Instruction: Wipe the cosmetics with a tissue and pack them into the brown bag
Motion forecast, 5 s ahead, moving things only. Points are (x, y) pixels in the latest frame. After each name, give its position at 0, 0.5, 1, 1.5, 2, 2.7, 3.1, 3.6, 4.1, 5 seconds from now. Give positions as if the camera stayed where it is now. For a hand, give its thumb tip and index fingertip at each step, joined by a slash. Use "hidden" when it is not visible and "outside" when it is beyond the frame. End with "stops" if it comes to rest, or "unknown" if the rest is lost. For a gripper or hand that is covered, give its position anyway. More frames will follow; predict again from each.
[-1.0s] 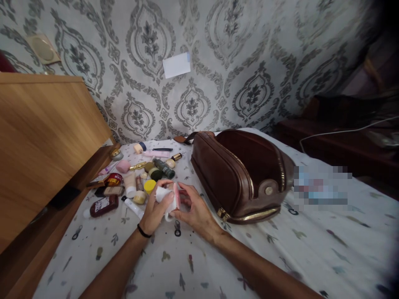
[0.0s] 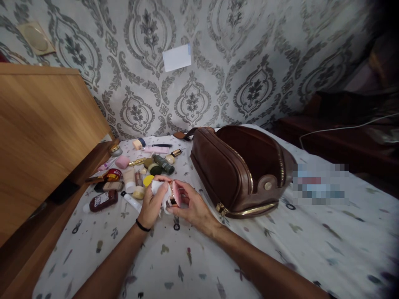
white tissue: (161, 191) (166, 195) (159, 192) (164, 197) (164, 196) (162, 208) (162, 207) (160, 214) (161, 210) (156, 216)
round jar with pink lid: (178, 194) (180, 194) (176, 196) (178, 194) (179, 193) (175, 194) (177, 194) (174, 197) (175, 191) (170, 197)
left hand: (166, 182)/(169, 182) (175, 191)/(173, 178) (167, 183)/(168, 182) (171, 185)/(175, 180) (170, 186)/(168, 179) (165, 179)/(171, 180) (169, 185)/(168, 181) (165, 179)/(168, 181) (164, 181)/(165, 179) (160, 179)/(162, 181)

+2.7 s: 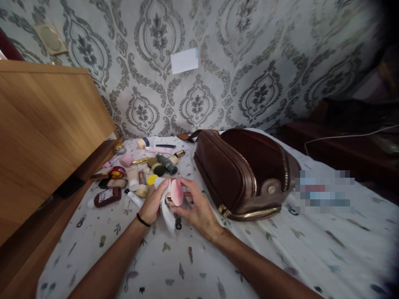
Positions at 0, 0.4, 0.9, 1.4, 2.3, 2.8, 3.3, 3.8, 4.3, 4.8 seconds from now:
white tissue: (166, 206) (166, 205) (164, 212) (164, 208) (160, 214) (158, 218) (171, 192) (180, 196) (164, 208) (156, 219)
round jar with pink lid: (178, 194) (180, 194) (178, 197) (178, 190) (174, 196) (173, 198) (180, 204) (185, 198) (181, 191) (171, 202)
left hand: (169, 178)/(175, 180) (173, 184)/(172, 181) (170, 179)/(172, 180) (169, 180)/(170, 179) (165, 178)/(166, 180) (168, 178)/(166, 183) (177, 185)/(179, 180) (181, 195)/(192, 185) (172, 182)/(176, 175) (165, 176)/(168, 184)
right hand: (172, 205)/(176, 179) (170, 207)/(176, 182) (171, 210)/(172, 180) (171, 204)/(176, 179) (168, 212)/(176, 183) (169, 213)/(175, 186) (172, 213)/(171, 190) (175, 203)/(178, 190) (173, 206)/(179, 180) (167, 218)/(170, 182)

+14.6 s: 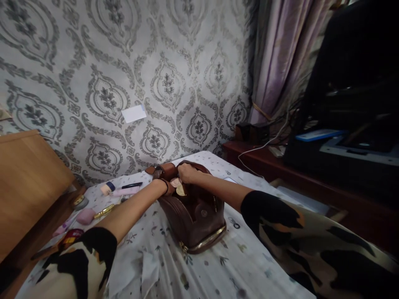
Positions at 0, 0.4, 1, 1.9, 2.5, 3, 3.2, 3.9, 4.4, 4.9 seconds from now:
white tissue: (142, 270) (142, 270) (142, 270) (142, 270) (142, 270) (142, 270) (147, 268) (152, 238) (130, 239) (144, 241)
square gold compact: hidden hidden (31, 259) (39, 252) (74, 247) (137, 237) (139, 236) (136, 266) (129, 253) (123, 258)

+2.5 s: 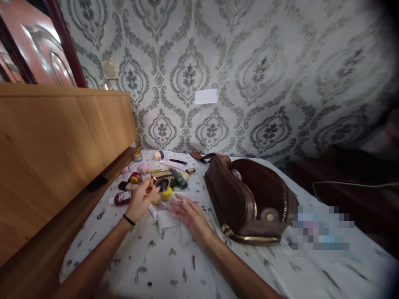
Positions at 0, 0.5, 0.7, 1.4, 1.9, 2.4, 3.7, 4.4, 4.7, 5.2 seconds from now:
white tissue: (167, 219) (167, 219) (184, 227) (203, 208) (179, 200) (195, 208) (187, 206) (186, 208) (183, 210) (191, 216)
square gold compact: (161, 184) (205, 201) (208, 201) (212, 220) (203, 208) (203, 209) (208, 202) (208, 197) (208, 197) (213, 200)
left hand: (160, 187)/(159, 185) (190, 222)/(186, 201) (194, 233)/(191, 213) (201, 203)/(205, 198) (183, 191)/(187, 193) (192, 199)/(196, 196) (187, 200)/(191, 200) (186, 200)/(185, 196) (185, 197)/(184, 194) (194, 206)/(191, 202)
right hand: (182, 198)/(176, 195) (214, 191)/(200, 187) (216, 191)/(202, 186) (202, 200)/(194, 198) (208, 195)/(197, 189) (205, 199)/(194, 192) (211, 194)/(200, 192) (215, 191)/(205, 189) (212, 194)/(206, 192) (208, 196)/(205, 194)

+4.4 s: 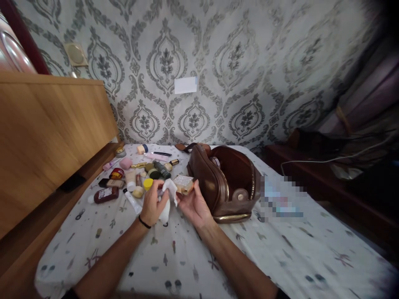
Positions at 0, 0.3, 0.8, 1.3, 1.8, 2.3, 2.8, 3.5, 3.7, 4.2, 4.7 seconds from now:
white tissue: (168, 198) (165, 200) (173, 205) (168, 199) (164, 197) (157, 196) (160, 197) (164, 191) (167, 190) (175, 195) (163, 195)
square gold compact: (183, 184) (182, 184) (187, 186) (181, 180) (177, 180) (173, 185) (172, 190) (173, 196) (174, 196) (176, 201) (174, 193)
left hand: (166, 190)/(165, 186) (165, 187)/(164, 184) (172, 194)/(170, 191) (167, 187)/(164, 183) (162, 182)/(162, 179) (158, 181)/(161, 178) (158, 182)/(163, 180) (162, 186)/(166, 185) (165, 190)/(170, 189) (177, 197)/(177, 197) (161, 185)/(162, 183)
right hand: (193, 178)/(184, 177) (190, 181)/(184, 180) (185, 184)/(184, 182) (180, 190)/(186, 174) (180, 187)/(186, 175) (174, 192)/(176, 187) (174, 196)/(172, 191) (172, 202)/(167, 191) (172, 202)/(168, 195) (174, 203)/(170, 199) (173, 193)/(171, 192)

